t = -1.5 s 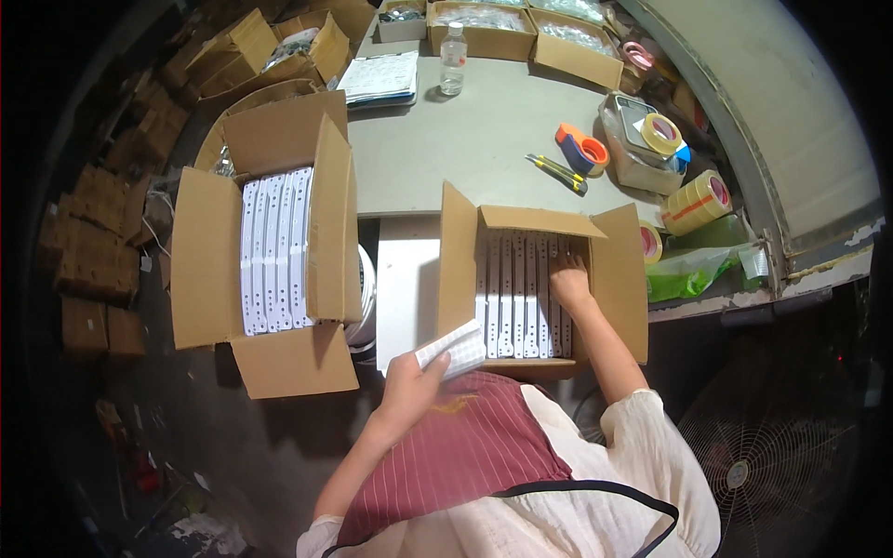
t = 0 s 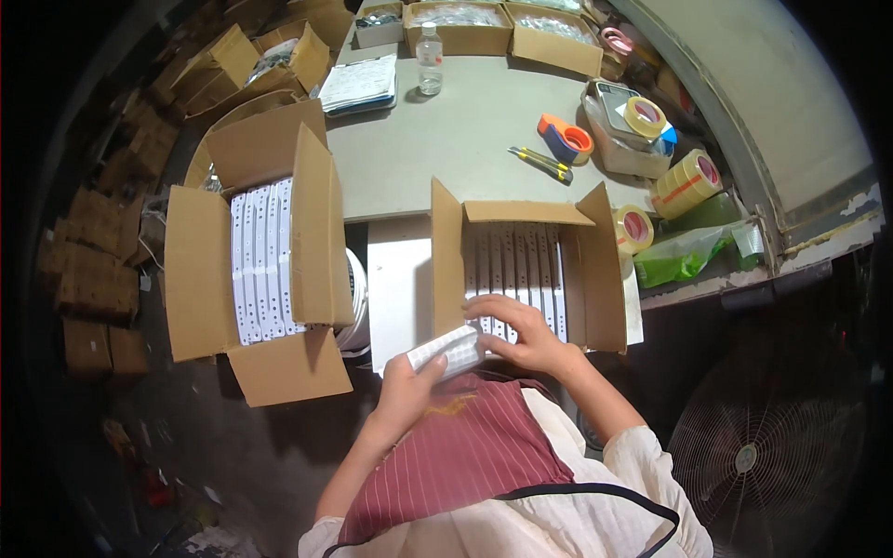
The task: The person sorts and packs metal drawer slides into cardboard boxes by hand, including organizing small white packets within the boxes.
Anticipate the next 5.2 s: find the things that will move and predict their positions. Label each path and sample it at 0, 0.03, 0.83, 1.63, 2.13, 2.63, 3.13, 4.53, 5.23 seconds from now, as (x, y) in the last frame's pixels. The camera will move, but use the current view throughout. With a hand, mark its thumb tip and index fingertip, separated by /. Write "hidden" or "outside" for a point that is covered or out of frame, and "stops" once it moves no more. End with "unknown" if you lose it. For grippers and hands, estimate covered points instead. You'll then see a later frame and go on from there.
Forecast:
white sheet of small stickers: (446, 353) (448, 352) (451, 357) (445, 358) (427, 353) (429, 353) (444, 350) (412, 339) (664, 127)
right hand: (488, 331)/(480, 313) (484, 339)/(474, 315) (490, 342)/(484, 331) (495, 304)/(494, 300) (557, 255)/(558, 241) (559, 275)/(561, 273) (487, 356)/(473, 333) (489, 326)/(481, 320) (667, 154)/(663, 150)

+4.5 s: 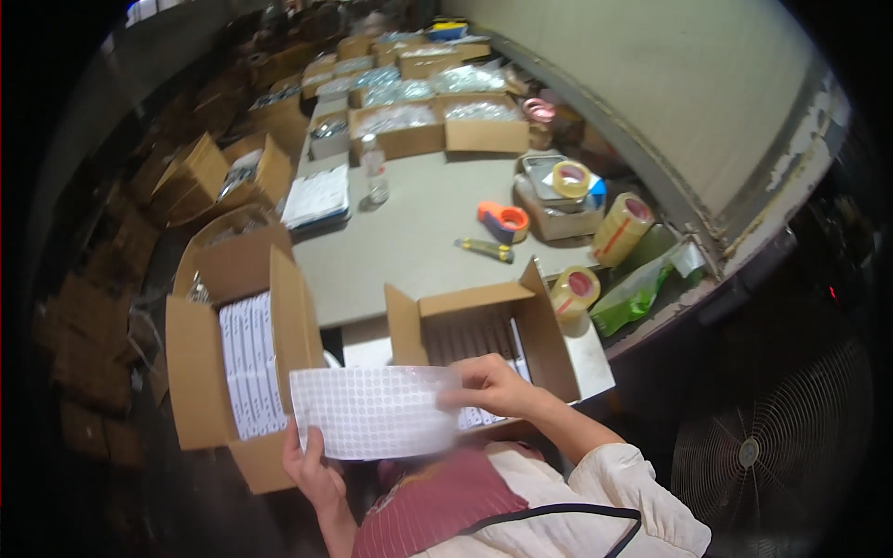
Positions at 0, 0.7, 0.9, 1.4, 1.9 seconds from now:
white sheet of small stickers: (375, 412) (590, 183) (607, 176) (597, 156) (609, 151)
left hand: (313, 429)/(305, 407) (414, 391)/(388, 356) (417, 387)/(391, 359) (418, 385)/(404, 360) (412, 397)/(401, 381)
right hand: (446, 398)/(440, 395) (600, 206)/(596, 203) (610, 199)/(607, 195) (604, 173)/(600, 174) (559, 213)/(553, 207)

